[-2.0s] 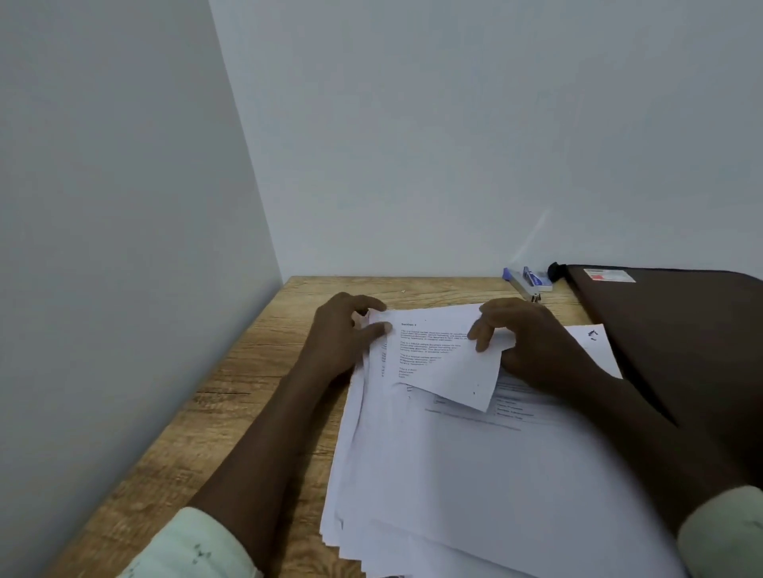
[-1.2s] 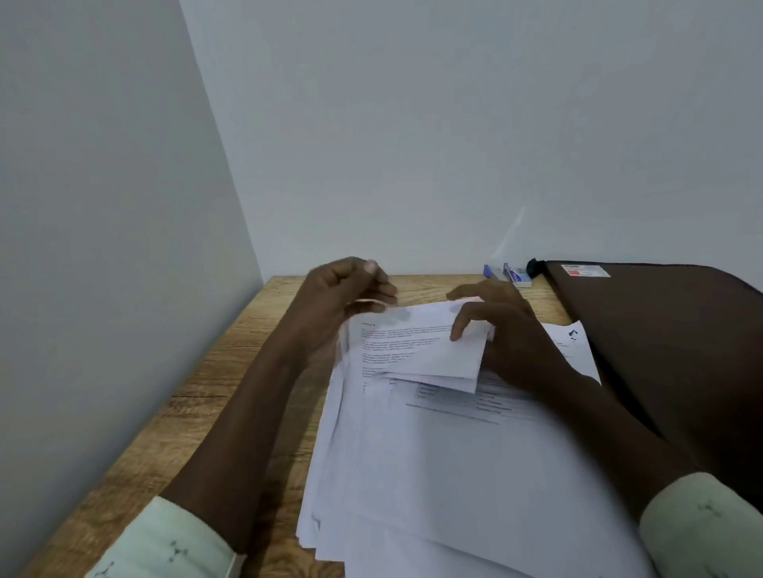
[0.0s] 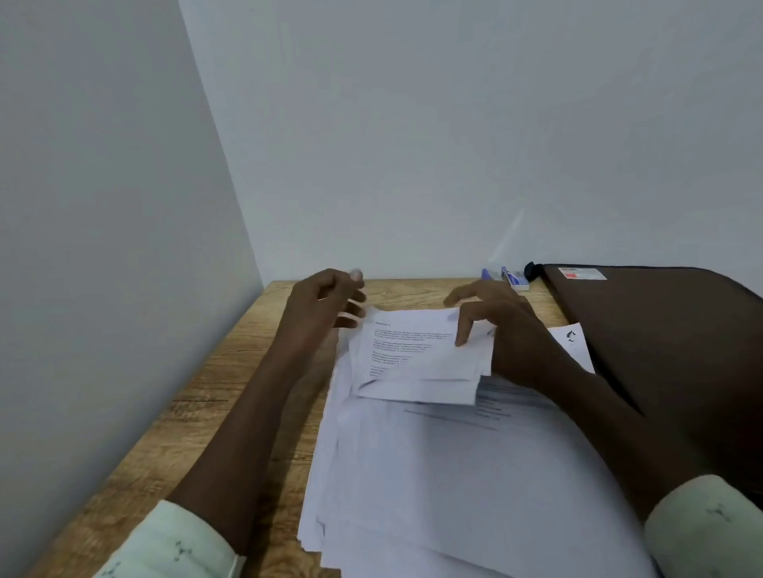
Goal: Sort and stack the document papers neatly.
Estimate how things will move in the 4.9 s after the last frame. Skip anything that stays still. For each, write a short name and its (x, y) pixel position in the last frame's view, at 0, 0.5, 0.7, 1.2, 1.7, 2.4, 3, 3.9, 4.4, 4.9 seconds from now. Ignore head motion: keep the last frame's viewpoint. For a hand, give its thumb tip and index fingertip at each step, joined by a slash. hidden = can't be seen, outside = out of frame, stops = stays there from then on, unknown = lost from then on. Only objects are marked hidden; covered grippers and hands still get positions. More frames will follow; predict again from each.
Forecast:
stack of printed papers: (459, 447) (456, 443) (458, 443) (457, 443) (455, 443) (444, 445) (444, 447) (438, 446) (419, 429) (433, 447)
transcript title page: hidden hidden hidden hidden hidden hidden (396, 340) (353, 323) (353, 290) (352, 232)
left hand: (362, 275)/(366, 295) (389, 327)/(370, 324) (373, 299)/(373, 299) (399, 300)/(371, 313) (384, 312)/(369, 319) (320, 270)/(320, 283) (337, 294)/(333, 304) (300, 286)/(289, 290) unknown
right hand: (462, 345)/(460, 346) (467, 355)/(459, 350) (471, 352)/(443, 338) (433, 334)/(435, 300) (430, 340)/(429, 286) (452, 348)/(448, 343) (437, 354)/(455, 354) (446, 344)/(461, 339) (400, 315)/(398, 247) (515, 135)/(438, 193)

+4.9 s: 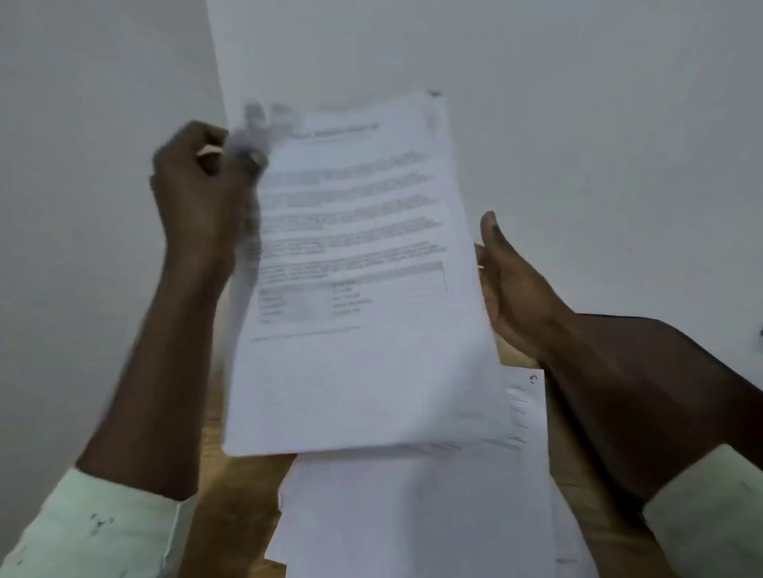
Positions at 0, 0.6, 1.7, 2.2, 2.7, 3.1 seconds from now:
transcript title page: (358, 280) (407, 406) hidden hidden (311, 341) (518, 347)
left hand: (266, 150)/(253, 165) (342, 309)/(345, 319) unknown
right hand: (482, 213)/(426, 249) (455, 331)/(450, 312) (494, 330)/(492, 316) (483, 386)/(490, 353) (479, 343)/(484, 338) (561, 322)/(556, 306)

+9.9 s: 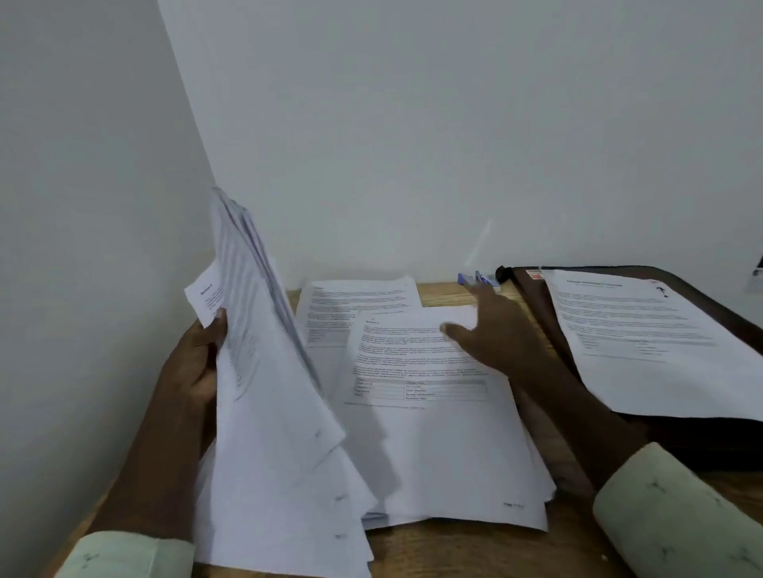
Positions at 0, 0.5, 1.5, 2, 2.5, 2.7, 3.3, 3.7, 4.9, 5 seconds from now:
stack of printed papers: (353, 411) (345, 412) (393, 462) stops
transcript title page: (644, 337) (644, 337) (644, 337) (668, 334) (576, 323) (491, 330) (452, 340) (468, 340) (616, 337) (615, 342)
printed section sheet: hidden (454, 381) (501, 315) (436, 349) (441, 353) (391, 343) hidden hidden hidden hidden
right hand: (436, 324)/(471, 289) (480, 298)/(489, 291) (558, 201)/(576, 226) (541, 310)/(573, 311) (486, 311)/(475, 303) (408, 337)/(401, 328) (447, 265)/(468, 238) (508, 290)/(498, 286) (650, 294)/(663, 286) (628, 272)/(634, 261)

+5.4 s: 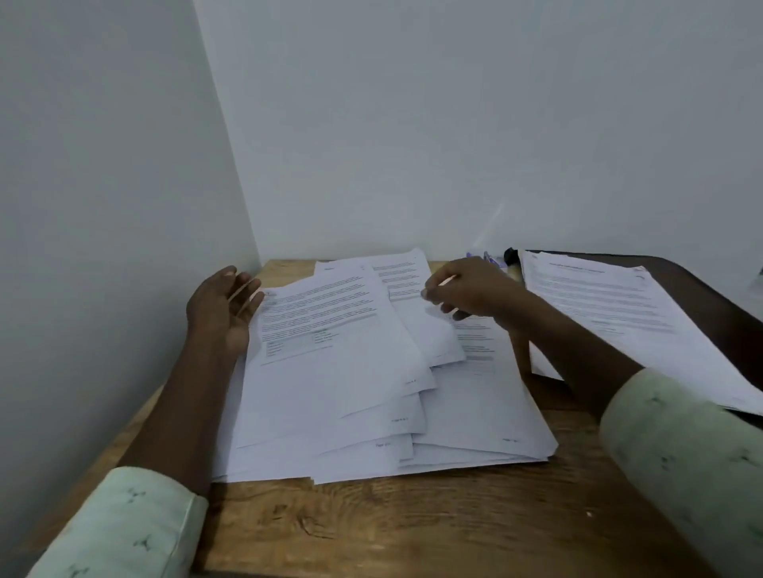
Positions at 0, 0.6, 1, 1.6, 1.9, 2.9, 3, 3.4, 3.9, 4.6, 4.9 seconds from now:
transcript title page: (620, 324) (620, 324) (620, 324) (620, 324) (620, 324) (592, 324) (602, 321) (575, 259) (461, 239) (442, 236) (452, 239)
printed section sheet: (328, 346) (329, 345) (332, 341) (345, 338) (357, 318) (365, 374) stops
left hand: (238, 275)/(240, 273) (247, 286)/(249, 279) (252, 284)/(252, 275) (284, 293)/(283, 282) (287, 282)/(286, 278) (512, 289)/(484, 280) (553, 295)/(526, 298) (513, 269)/(511, 258) (408, 252)/(400, 239) (393, 253)/(387, 240) (377, 237)/(400, 237)
right hand: (422, 293)/(430, 294) (400, 332)/(407, 325) (406, 339)/(400, 327) (420, 324)/(422, 317) (423, 306)/(423, 300) (602, 283)/(606, 276) (604, 289)/(609, 284) (614, 253)/(647, 248) (529, 228)/(525, 235) (508, 234)/(511, 226) (514, 232)/(511, 225)

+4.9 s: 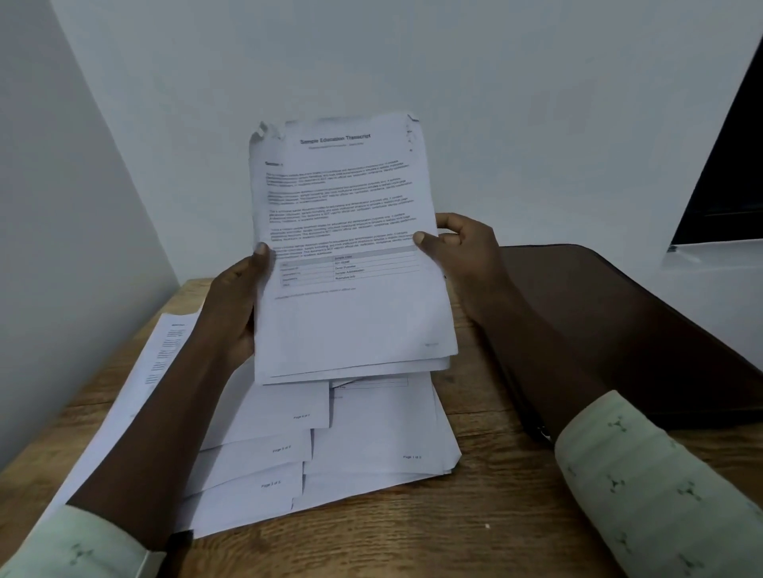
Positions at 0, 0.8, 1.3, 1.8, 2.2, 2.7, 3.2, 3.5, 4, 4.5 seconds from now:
transcript title page: (348, 247) (421, 202) (383, 231) (394, 283) (499, 309) (548, 328) (559, 322) stops
printed section sheet: hidden (296, 248) (271, 250) (291, 237) hidden hidden hidden hidden hidden hidden
printed section sheet: (256, 405) (256, 405) (256, 405) (256, 405) (256, 405) (256, 405) (256, 405) (224, 361) (275, 279) (255, 265)
left hand: (271, 250)/(300, 248) (276, 282)/(261, 289) (275, 286)/(267, 292) (327, 260)/(342, 249) (433, 310)/(436, 281) (468, 316)/(443, 293) (186, 290)/(186, 286) (176, 336)/(175, 335) (213, 301)/(218, 309) (216, 286)/(214, 293)
right hand: (412, 235)/(411, 227) (485, 209)/(487, 229) (445, 218)/(451, 245) (438, 261)/(435, 248) (542, 279)/(550, 286) (599, 298)/(600, 298) (374, 291)/(379, 297) (291, 343)/(314, 333) (356, 274)/(359, 267) (349, 256)/(352, 266)

